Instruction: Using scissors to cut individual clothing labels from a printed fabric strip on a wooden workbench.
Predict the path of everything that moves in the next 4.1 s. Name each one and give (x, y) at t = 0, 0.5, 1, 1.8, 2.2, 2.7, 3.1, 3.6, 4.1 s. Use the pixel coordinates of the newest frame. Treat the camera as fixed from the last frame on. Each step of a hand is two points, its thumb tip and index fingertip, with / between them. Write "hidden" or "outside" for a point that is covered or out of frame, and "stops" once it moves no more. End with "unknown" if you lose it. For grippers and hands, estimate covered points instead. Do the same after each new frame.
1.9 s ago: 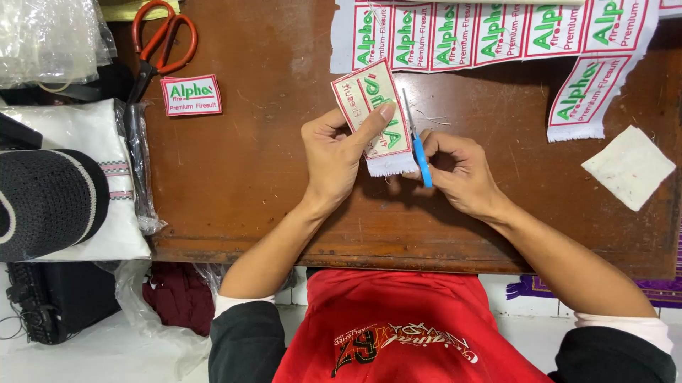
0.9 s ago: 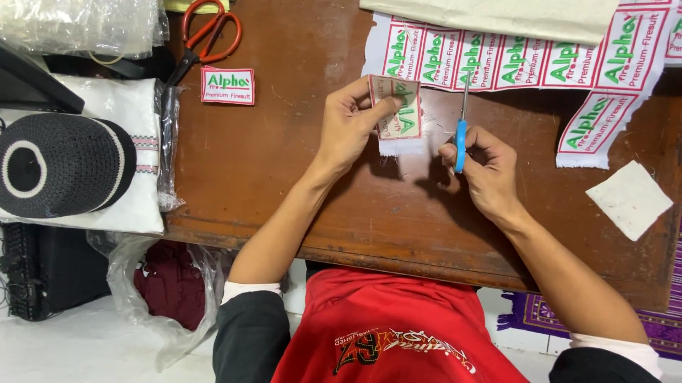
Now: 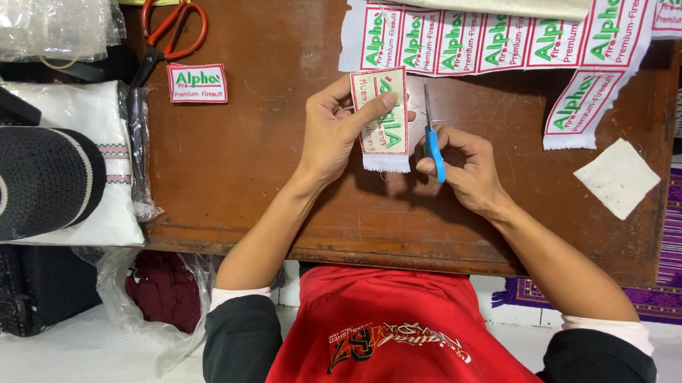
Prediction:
embroidered Alpha label with white frayed end: (380, 118) (394, 131) (390, 136) (407, 103) (402, 117) (395, 80) (364, 61) (357, 60) (357, 62)
small blue-handled scissors: (430, 136) (465, 111) (475, 106) (466, 110) (460, 113) (460, 112) (434, 123) (423, 144) (419, 147)
left hand: (401, 97)/(391, 79) (413, 124)/(406, 111) (403, 142)/(398, 133) (398, 115)/(387, 78) (405, 128)/(401, 85) (424, 115)/(412, 106) (403, 102)/(390, 80) (397, 103)/(382, 82) (401, 102)/(380, 85)
right hand: (418, 161)/(433, 162) (443, 132)/(466, 142) (449, 128)/(481, 134) (442, 135)/(479, 141) (437, 139)/(477, 141) (433, 132)/(454, 137) (414, 156)/(426, 153) (410, 176)/(425, 178) (404, 178)/(427, 181)

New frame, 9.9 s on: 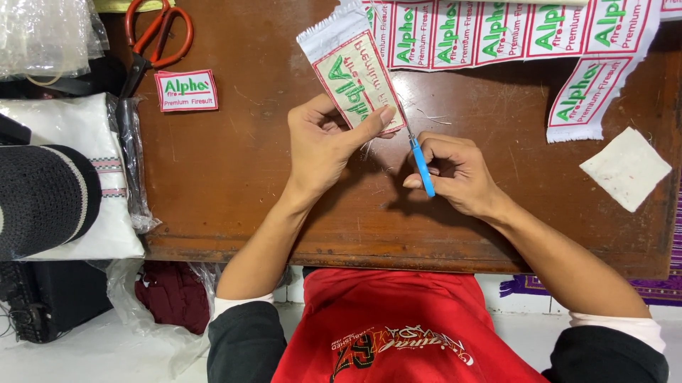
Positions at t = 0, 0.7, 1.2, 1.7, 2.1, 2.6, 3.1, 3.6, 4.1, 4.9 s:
embroidered Alpha label with white frayed end: (353, 77) (355, 79) (356, 81) (360, 82) (360, 85) (358, 89) (361, 94) stops
left hand: (395, 115)/(378, 94) (396, 117)/(376, 97) (402, 121)/(383, 100) (407, 125)/(388, 104) (403, 127)/(385, 106) (398, 120)/(383, 104) (401, 124)/(383, 107) (402, 124)/(386, 109) stops

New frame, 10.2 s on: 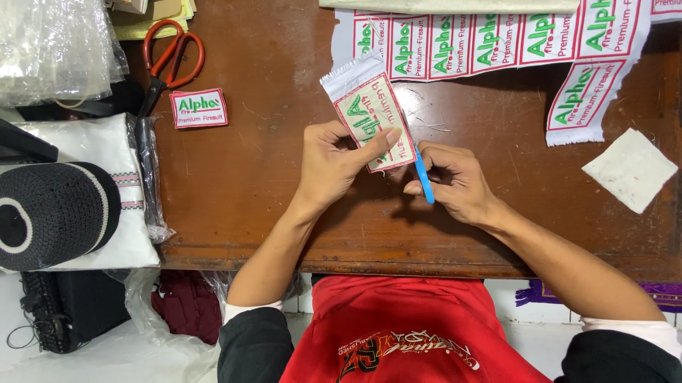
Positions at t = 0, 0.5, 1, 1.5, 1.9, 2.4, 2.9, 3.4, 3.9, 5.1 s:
embroidered Alpha label with white frayed end: (368, 113) (364, 116) (366, 119) (364, 119) (369, 123) (371, 126) (369, 125) (372, 126) (372, 127) (365, 124)
left hand: (405, 133)/(392, 123) (398, 128)/(385, 121) (396, 129)/(385, 121) (396, 130)/(385, 119) (401, 134)/(388, 127) (402, 132)/(388, 127) (402, 132)/(388, 127) (405, 133)/(392, 127) (397, 130)/(386, 121) (391, 126)/(380, 121)

